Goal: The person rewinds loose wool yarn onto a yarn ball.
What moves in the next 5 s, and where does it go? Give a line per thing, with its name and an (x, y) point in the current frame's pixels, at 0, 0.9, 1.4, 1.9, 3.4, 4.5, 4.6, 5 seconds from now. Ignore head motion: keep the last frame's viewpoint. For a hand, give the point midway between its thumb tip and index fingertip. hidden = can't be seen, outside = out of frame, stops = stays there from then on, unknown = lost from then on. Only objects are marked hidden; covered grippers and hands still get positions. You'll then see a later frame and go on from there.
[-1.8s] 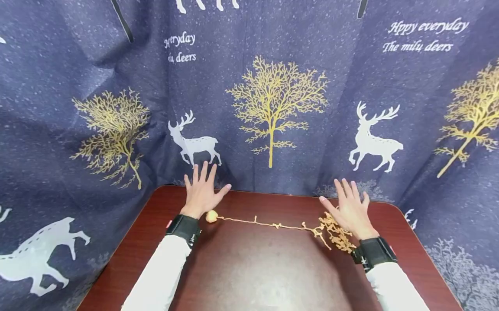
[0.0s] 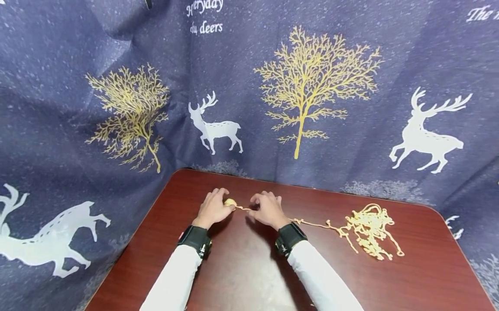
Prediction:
small yellow yarn ball: (230, 203) (230, 203) (235, 200) (251, 196) (249, 177) (285, 188) (288, 188) (292, 190)
loose yellow yarn: (370, 229) (370, 229) (369, 228) (372, 228) (368, 226) (380, 221) (379, 225) (378, 228)
left hand: (230, 200) (231, 204) (236, 202) (253, 197) (247, 177) (283, 188) (286, 188) (289, 190)
right hand: (248, 208) (241, 213) (251, 209) (283, 208) (378, 231) (326, 211) (315, 205) (293, 197)

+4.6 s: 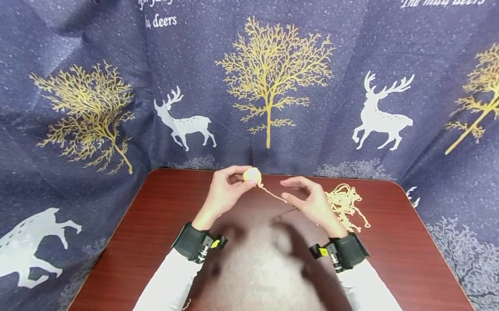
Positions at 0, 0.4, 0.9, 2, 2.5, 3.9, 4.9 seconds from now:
small yellow yarn ball: (253, 176) (256, 177) (239, 171) (232, 182) (239, 183) (252, 186) (252, 182)
left hand: (253, 177) (255, 177) (240, 171) (233, 183) (240, 184) (253, 186) (252, 181)
right hand: (283, 190) (261, 185) (282, 197) (360, 223) (342, 226) (264, 194) (260, 198)

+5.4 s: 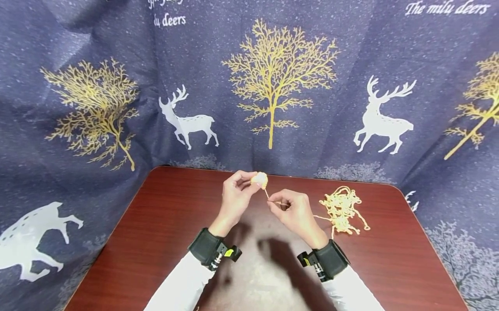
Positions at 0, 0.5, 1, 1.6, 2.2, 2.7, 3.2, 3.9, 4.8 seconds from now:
small yellow yarn ball: (260, 181) (261, 182) (266, 201) (276, 212) (271, 170) (271, 186) (274, 206) (268, 168) (274, 190)
left hand: (258, 180) (260, 182) (267, 203) (273, 214) (268, 173) (270, 187) (272, 205) (266, 169) (272, 190)
right hand: (268, 204) (269, 205) (277, 195) (280, 183) (271, 197) (280, 188) (283, 172) (274, 191) (278, 176)

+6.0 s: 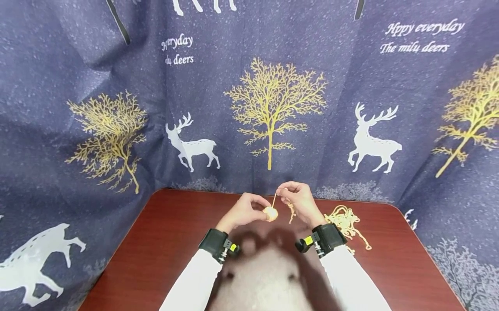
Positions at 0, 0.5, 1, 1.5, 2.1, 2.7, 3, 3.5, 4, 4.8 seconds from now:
small yellow yarn ball: (270, 213) (268, 193) (265, 196) (273, 210) (265, 183) (272, 207) (273, 206) (264, 184) (263, 192) (273, 212)
left hand: (269, 214) (266, 194) (265, 197) (272, 211) (263, 185) (273, 208) (272, 207) (261, 186) (262, 193) (272, 212)
right hand: (277, 191) (272, 199) (269, 202) (274, 195) (269, 205) (277, 193) (276, 194) (270, 204) (272, 205) (283, 191)

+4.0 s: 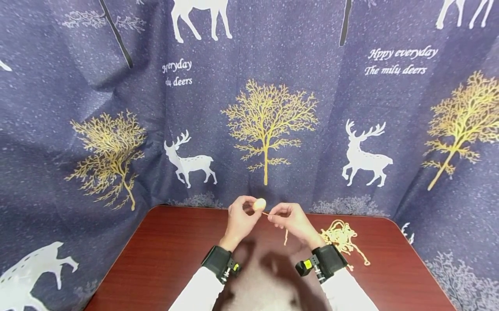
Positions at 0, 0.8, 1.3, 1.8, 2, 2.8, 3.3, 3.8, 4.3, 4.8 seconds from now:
small yellow yarn ball: (259, 205) (270, 225) (264, 200) (260, 198) (262, 204) (272, 225) (263, 199) (258, 201) (267, 226) (271, 228)
left hand: (258, 206) (268, 225) (259, 201) (259, 201) (261, 206) (271, 226) (260, 201) (256, 203) (267, 227) (269, 228)
right hand: (268, 218) (279, 204) (270, 217) (269, 227) (272, 221) (282, 204) (268, 224) (269, 226) (280, 207) (280, 207)

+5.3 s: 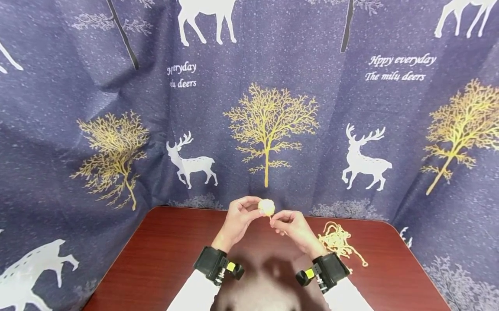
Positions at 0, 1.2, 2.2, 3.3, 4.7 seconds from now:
small yellow yarn ball: (267, 207) (263, 206) (270, 229) (263, 213) (263, 212)
left hand: (262, 209) (261, 205) (272, 231) (264, 215) (263, 214)
right hand: (270, 224) (271, 226) (279, 213) (274, 222) (276, 220)

